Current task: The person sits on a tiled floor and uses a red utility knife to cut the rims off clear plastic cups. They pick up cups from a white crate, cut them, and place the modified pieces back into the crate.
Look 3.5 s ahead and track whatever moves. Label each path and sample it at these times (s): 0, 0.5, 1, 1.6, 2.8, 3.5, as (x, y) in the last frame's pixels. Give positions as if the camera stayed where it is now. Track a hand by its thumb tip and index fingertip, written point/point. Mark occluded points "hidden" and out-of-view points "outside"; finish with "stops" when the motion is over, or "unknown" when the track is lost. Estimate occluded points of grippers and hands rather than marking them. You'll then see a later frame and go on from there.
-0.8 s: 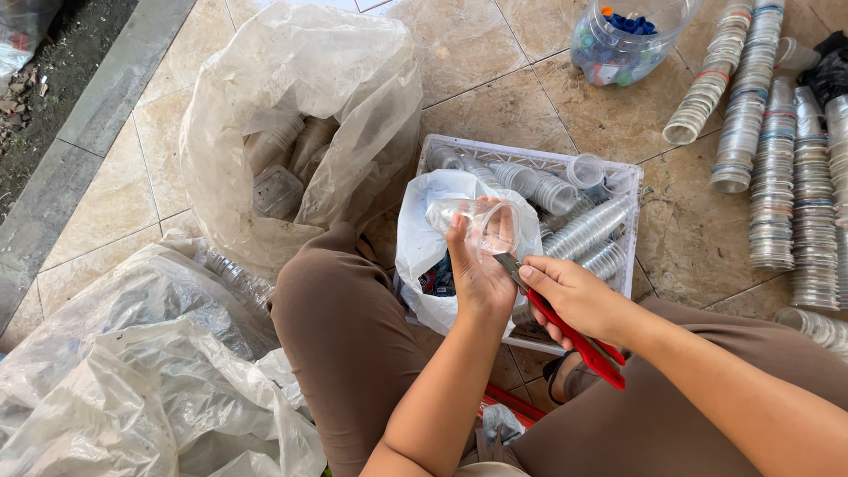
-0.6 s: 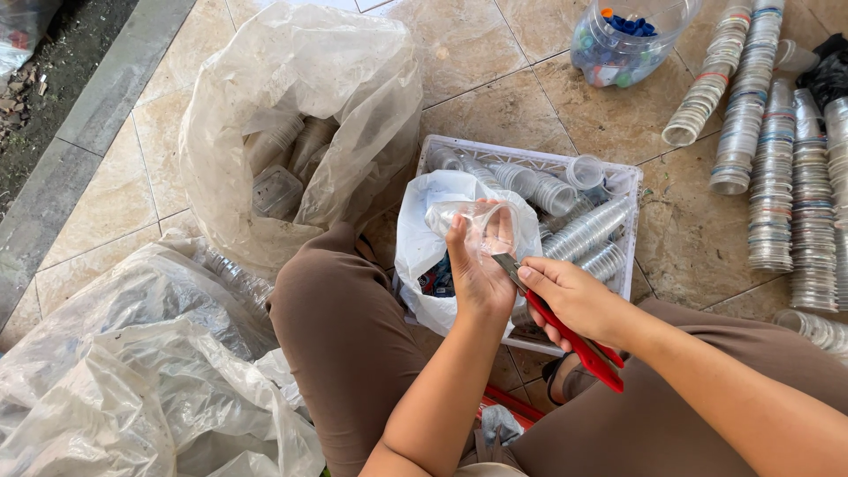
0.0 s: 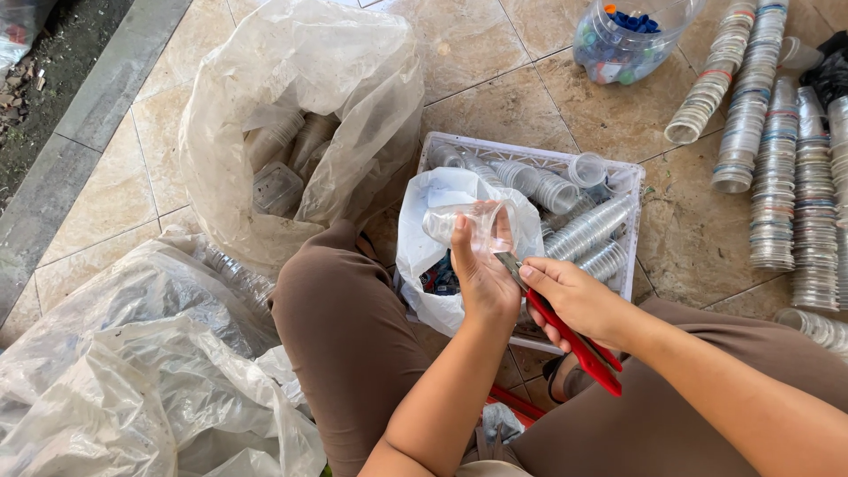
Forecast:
red utility knife: (559, 326) (556, 330) (553, 330) (551, 289) (535, 277) (537, 280)
left hand: (454, 216)/(470, 210) (446, 217)/(460, 207) (447, 215)/(460, 211) (458, 216)/(481, 215) (438, 209)/(465, 207) (463, 216)/(483, 210)
right hand: (529, 272)/(510, 288) (522, 275)/(503, 287) (520, 277)/(498, 282) (517, 279)/(516, 263) (517, 272)/(516, 261) (515, 286)/(511, 269)

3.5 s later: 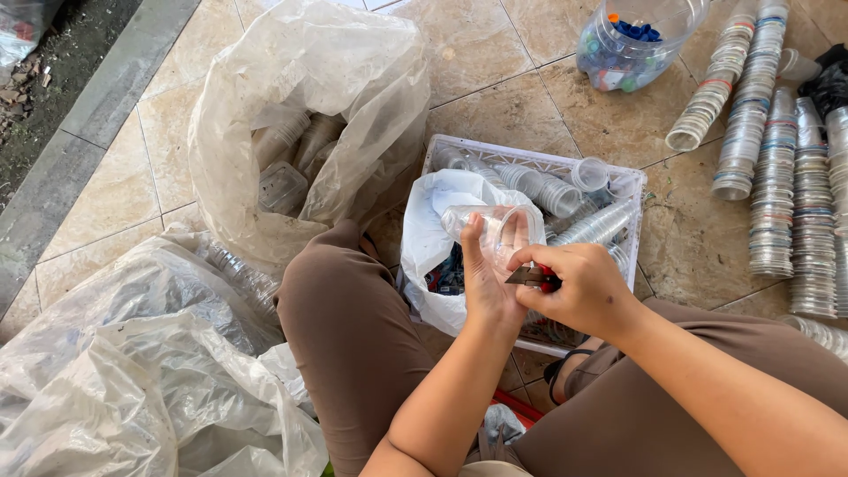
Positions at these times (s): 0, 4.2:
clear plastic cup: (485, 228) (567, 246)
red utility knife: (543, 278) (599, 247)
left hand: (472, 214)/(491, 210) (433, 214)/(436, 191)
right hand: (521, 284)/(518, 267) (584, 255)/(598, 259)

